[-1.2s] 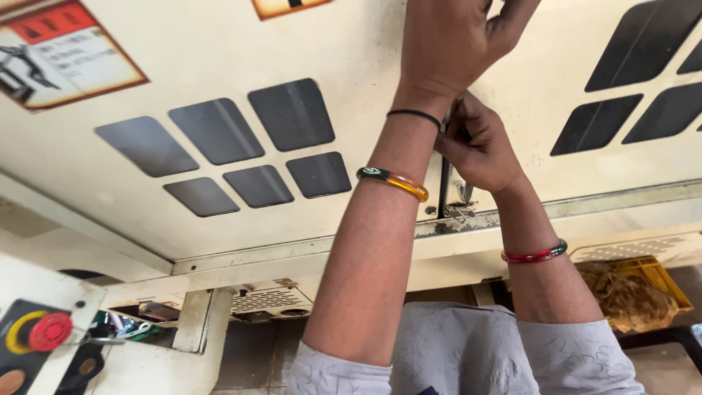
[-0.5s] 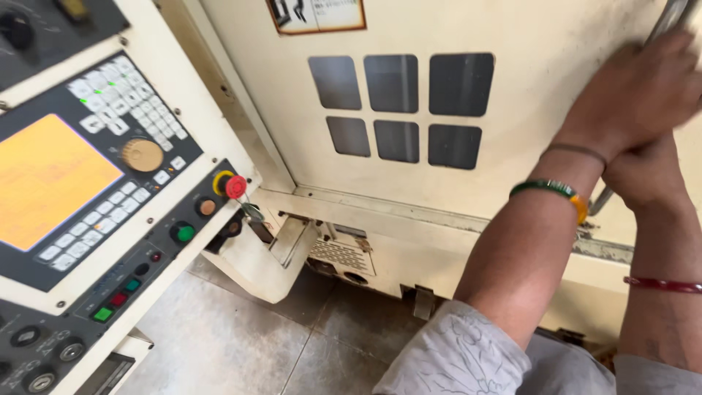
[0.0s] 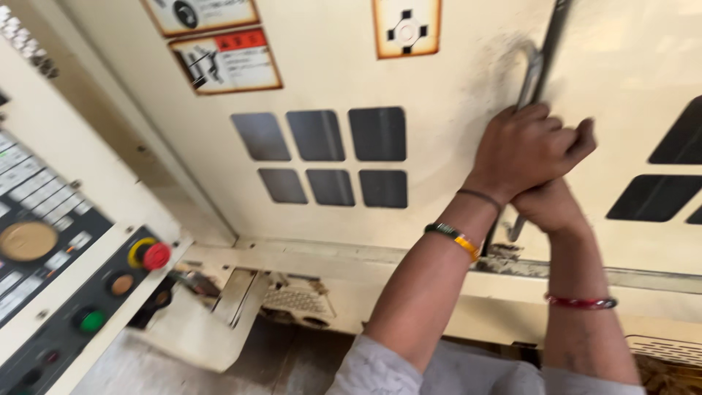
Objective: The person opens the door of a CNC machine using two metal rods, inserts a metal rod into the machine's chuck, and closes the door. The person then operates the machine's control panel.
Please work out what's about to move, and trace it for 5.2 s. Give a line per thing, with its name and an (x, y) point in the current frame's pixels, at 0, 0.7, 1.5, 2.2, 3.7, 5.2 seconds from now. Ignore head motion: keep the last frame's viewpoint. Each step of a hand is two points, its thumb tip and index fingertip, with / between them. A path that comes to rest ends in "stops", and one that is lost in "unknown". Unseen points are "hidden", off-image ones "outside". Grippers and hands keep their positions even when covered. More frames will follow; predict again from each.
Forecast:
left hand: (586, 126)/(553, 154) (594, 153)/(560, 164) (598, 153)/(563, 164) stops

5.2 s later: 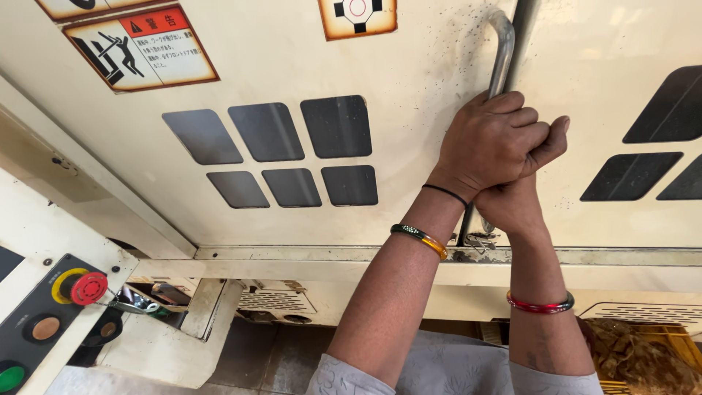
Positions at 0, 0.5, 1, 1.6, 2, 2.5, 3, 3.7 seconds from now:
left hand: (560, 131)/(525, 145) (561, 132)/(525, 148) (558, 133)/(521, 156) (563, 130)/(525, 154) (598, 63)/(571, 66) outside outside outside
right hand: (470, 178)/(479, 138) (465, 177)/(481, 137) (467, 183)/(475, 153) (471, 183)/(471, 160) (466, 170)/(474, 152) (457, 175)/(474, 147) (465, 140)/(474, 96) (480, 187)/(479, 134)

